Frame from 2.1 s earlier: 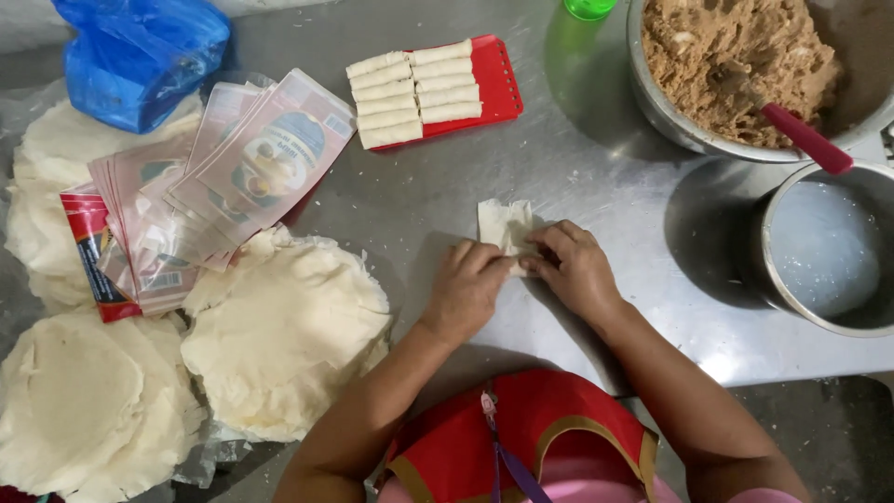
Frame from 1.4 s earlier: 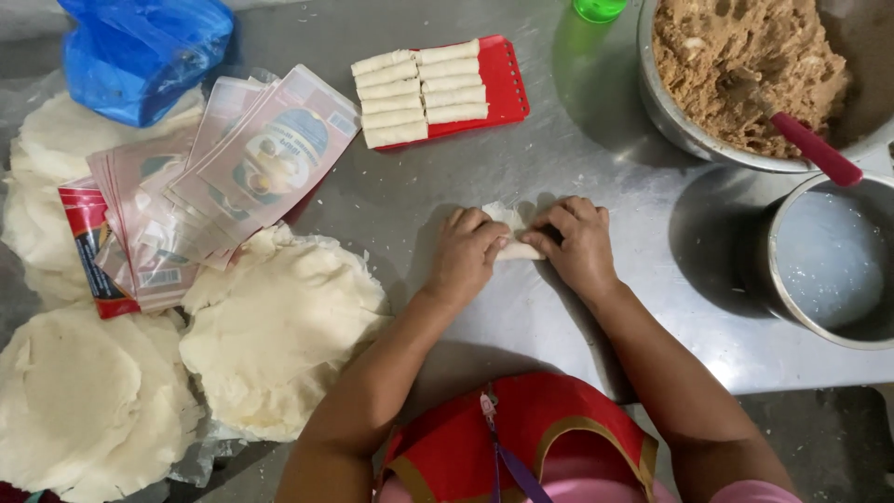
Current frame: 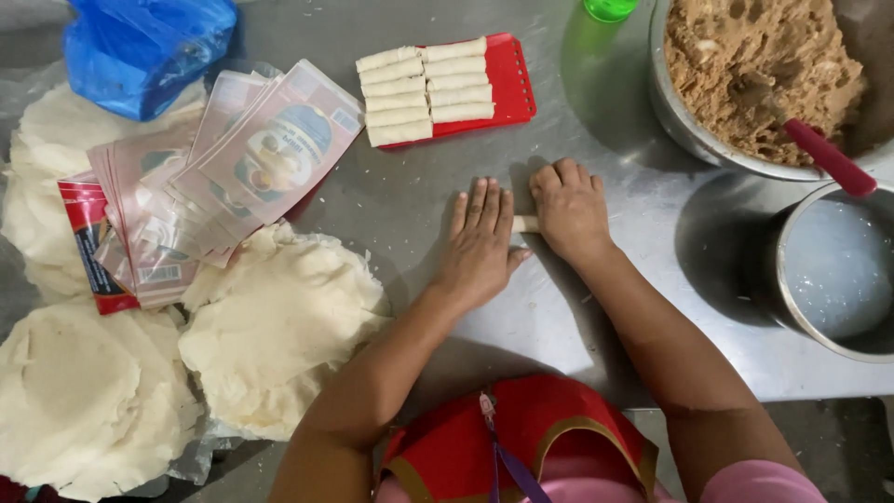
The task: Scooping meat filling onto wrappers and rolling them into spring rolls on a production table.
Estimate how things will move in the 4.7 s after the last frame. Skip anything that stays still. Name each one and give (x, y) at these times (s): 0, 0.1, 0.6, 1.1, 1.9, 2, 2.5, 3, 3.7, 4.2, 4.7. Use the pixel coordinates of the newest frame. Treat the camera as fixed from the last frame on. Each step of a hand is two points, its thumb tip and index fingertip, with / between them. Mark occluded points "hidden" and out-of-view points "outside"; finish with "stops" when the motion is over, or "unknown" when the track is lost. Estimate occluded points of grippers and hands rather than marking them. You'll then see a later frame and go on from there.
spring roll: (522, 224) (522, 217) (524, 206) (523, 218) (475, 121) (473, 118) (510, 199) (499, 202) (474, 204) (461, 203) hidden
red plastic tray: (458, 88) (458, 88) (458, 88) (458, 88) (451, 85) (448, 83) (465, 193) (465, 193) (465, 193) (461, 192) (466, 182)
batch of spring rolls: (423, 89) (423, 89) (423, 89) (423, 89) (424, 83) (421, 82) (438, 191) (436, 197) (432, 198) (423, 199) (427, 189)
left hand: (528, 252)/(508, 196) (530, 238)/(506, 183) (509, 223)/(514, 189) (519, 225)/(529, 207) (392, 124)/(365, 62) (388, 136)/(371, 77) (408, 211)/(415, 197) (461, 238)/(461, 234) (454, 245)/(448, 215) (454, 257)/(397, 168) (460, 231)/(435, 152)
right hand: (536, 190)/(542, 189) (534, 179)/(541, 176) (554, 207)/(531, 198) (532, 225)/(529, 204) (488, 126)/(488, 107) (485, 122)/(490, 99) (526, 207)/(534, 195) (513, 208)/(522, 195) (502, 204)/(501, 192) (457, 260)/(457, 157) (463, 233)/(454, 152)

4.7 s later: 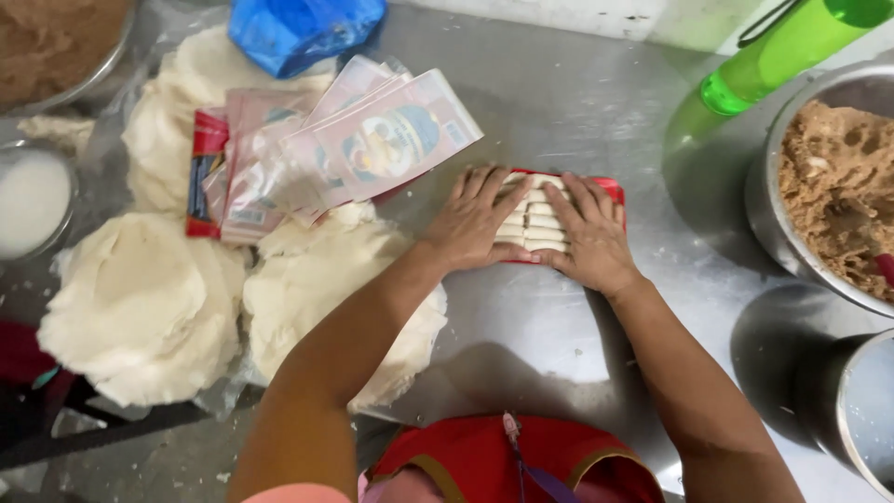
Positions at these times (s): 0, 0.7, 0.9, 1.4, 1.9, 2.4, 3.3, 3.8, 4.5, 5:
red plastic tray: (550, 219) (572, 194) (572, 194) (579, 202) (579, 202) (579, 202) (579, 202) (579, 202) (572, 195) (601, 229)
batch of spring rolls: (529, 217) (551, 194) (551, 195) (566, 204) (566, 204) (566, 204) (566, 204) (566, 204) (544, 195) (573, 212)
printed plastic pouch: (383, 141) (383, 141) (383, 141) (383, 141) (383, 141) (383, 141) (481, 177) (501, 187) (444, 175) (469, 185)
left hand: (532, 262)/(530, 183) (611, 489)/(608, 497) (572, 335)/(571, 333) (556, 283)/(557, 290) (628, 361)/(626, 361) (537, 299)/(548, 288) (472, 207)/(478, 209) (527, 287)/(525, 250) (425, 202)/(426, 205) (498, 250)/(499, 232)
right hand: (530, 264)/(546, 189) (549, 233)/(583, 167) (545, 238)/(585, 169) (545, 238)/(584, 169) (547, 238)/(585, 169) (548, 238)/(580, 169) (487, 270)/(503, 228) (533, 249)/(534, 250) (525, 250)/(551, 176) (565, 269)/(583, 176)

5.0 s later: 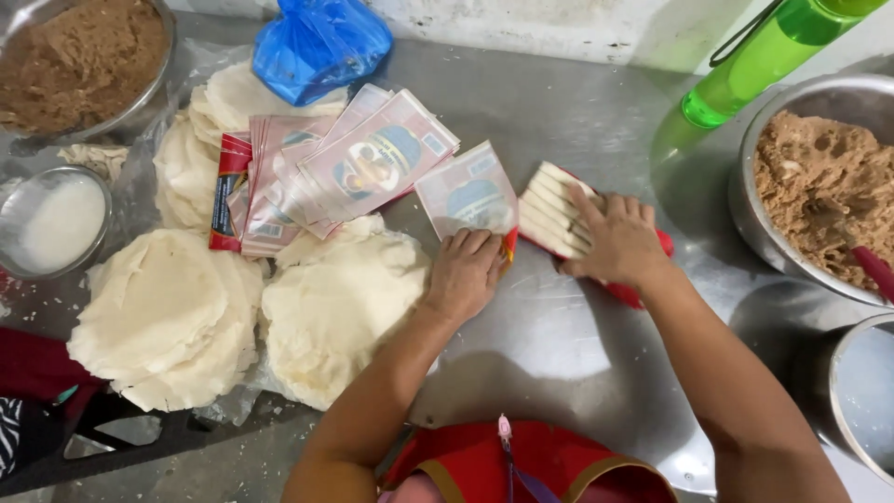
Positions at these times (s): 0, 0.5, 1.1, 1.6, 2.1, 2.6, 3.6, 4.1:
red plastic tray: (594, 235) (593, 355) (599, 361) (598, 331) (592, 300) (559, 290) (558, 258) (560, 260)
batch of spring rolls: (566, 217) (568, 335) (577, 336) (585, 305) (573, 274) (552, 272) (555, 230) (557, 231)
printed plastic pouch: (469, 198) (487, 211) (510, 219) (519, 225) (501, 222) (509, 225) (547, 235) (551, 238)
left hand: (499, 258)/(499, 241) (500, 278)/(519, 264) (521, 296)/(520, 283) (518, 298)/(547, 266) (503, 286)/(480, 270) (517, 283)/(510, 263) (539, 309)/(552, 296) (512, 273)/(530, 255)
right hand: (563, 275)/(574, 188) (578, 402)/(575, 311) (581, 405)/(584, 315) (575, 362)/(595, 290) (558, 328)/(589, 256) (602, 306)/(666, 239) (560, 338)/(552, 328) (553, 317)/(553, 336)

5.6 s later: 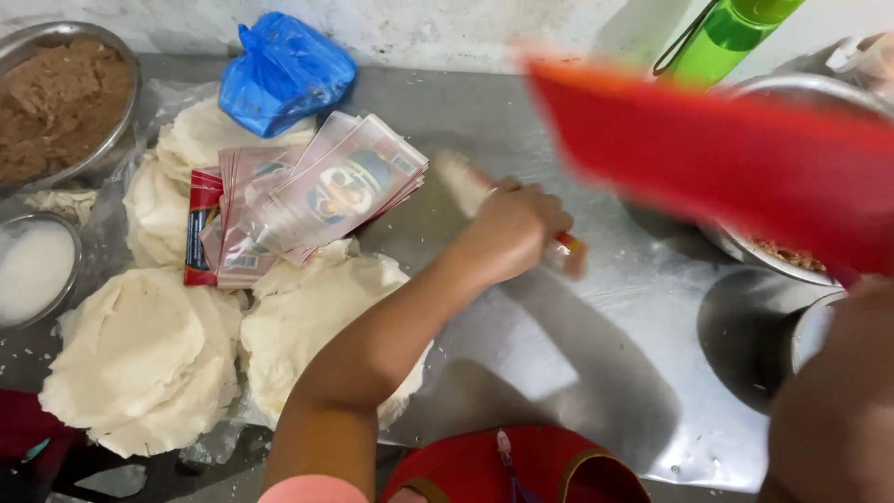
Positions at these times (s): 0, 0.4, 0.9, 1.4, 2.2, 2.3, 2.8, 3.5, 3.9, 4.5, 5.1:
red plastic tray: (719, 165) (698, 224) (589, 220) (509, 137) stops
batch of spring rolls: (482, 196) (524, 194) (396, 105) (378, 126) stops
printed plastic pouch: (500, 210) (529, 208) (395, 111) (377, 128) stops
thin spring roll wrapper: hidden hidden hidden hidden (430, 294) (443, 301) (506, 317) (573, 361) (554, 310) (529, 301) (529, 301)
red-handled fork: (809, 248) (809, 248) (809, 248) (809, 248) (809, 248) (809, 248) (809, 248) (809, 248) (809, 248) (806, 238) (814, 213)
left hand: (544, 246)/(550, 239) (576, 271)/(572, 214) (404, 163)/(422, 130) (401, 278)/(371, 204) (380, 284)/(386, 274) (393, 286)/(408, 267) (498, 330)/(490, 280) (470, 351)/(445, 266) (514, 281)/(516, 251) (517, 375)/(523, 349) (513, 365)/(519, 349)
right hand: (890, 215)/(891, 202) (779, 253)/(806, 257) (654, 220)/(658, 220) (602, 203)/(619, 176) (483, 350)/(492, 260) (499, 331)/(498, 271) (550, 298)/(547, 291) (571, 354)/(556, 335) (603, 261)/(614, 242) (805, 261)/(804, 248) (826, 225)/(808, 217)

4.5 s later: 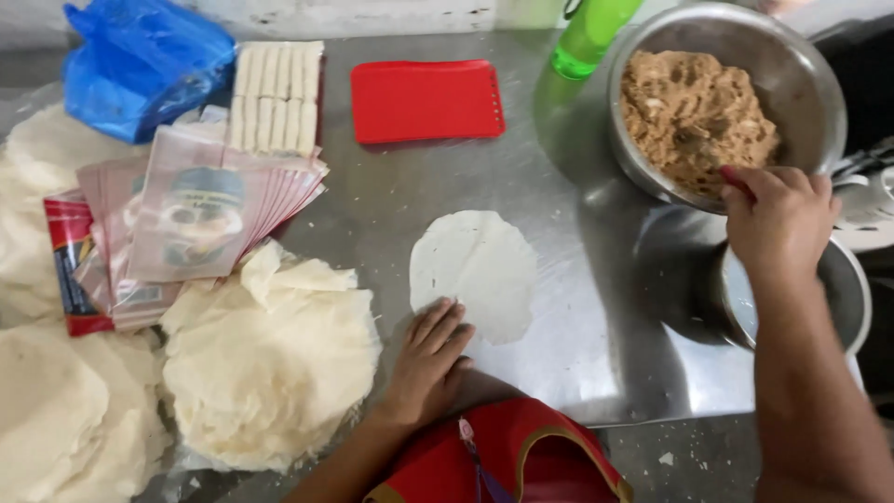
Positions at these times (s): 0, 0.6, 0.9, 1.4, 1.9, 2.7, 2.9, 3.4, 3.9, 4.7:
red-handled fork: (726, 170) (729, 145) (705, 165) (523, 307) (501, 322) (510, 297) (500, 312) (589, 262) (713, 183) (713, 183)
left hand: (472, 357)/(474, 328) (465, 348)/(470, 329) (465, 347)/(469, 329) (458, 351)/(458, 342) (455, 348)/(453, 348) (455, 350)/(456, 347) (460, 343)/(457, 349) (461, 343)/(457, 357) (465, 305)/(476, 301) (491, 319)/(500, 307)
right hand: (728, 193)/(725, 180) (743, 155)/(726, 149) (725, 172)/(708, 170) (552, 315)/(529, 302) (537, 325)/(515, 313) (541, 319)/(529, 316) (533, 324)/(513, 316) (622, 298)/(605, 277) (672, 247)/(668, 258) (507, 340)/(511, 334)

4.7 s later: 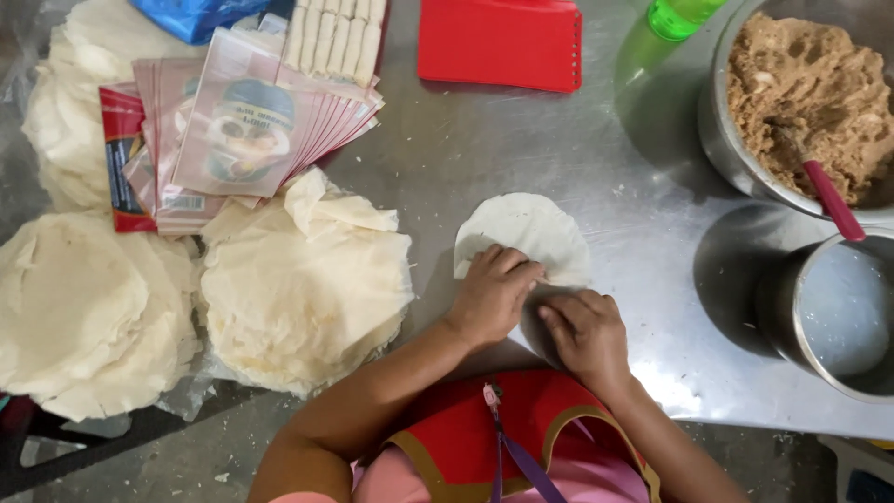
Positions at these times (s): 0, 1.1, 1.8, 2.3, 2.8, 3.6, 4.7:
thin spring roll wrapper: (522, 243) (520, 243) (515, 246) (519, 243) (519, 233) (523, 230) (535, 216)
left hand: (530, 284)/(541, 274) (503, 285)/(523, 273) (504, 288)/(522, 277) (508, 288)/(521, 266) (519, 266)/(522, 259) (517, 243)/(523, 237) (549, 232)/(534, 181)
right hand: (542, 308)/(548, 303) (756, 339)/(808, 323) (519, 249)/(517, 204) (520, 274)/(524, 223) (528, 261)/(534, 249) (523, 251)/(532, 234) (541, 170)/(540, 168)

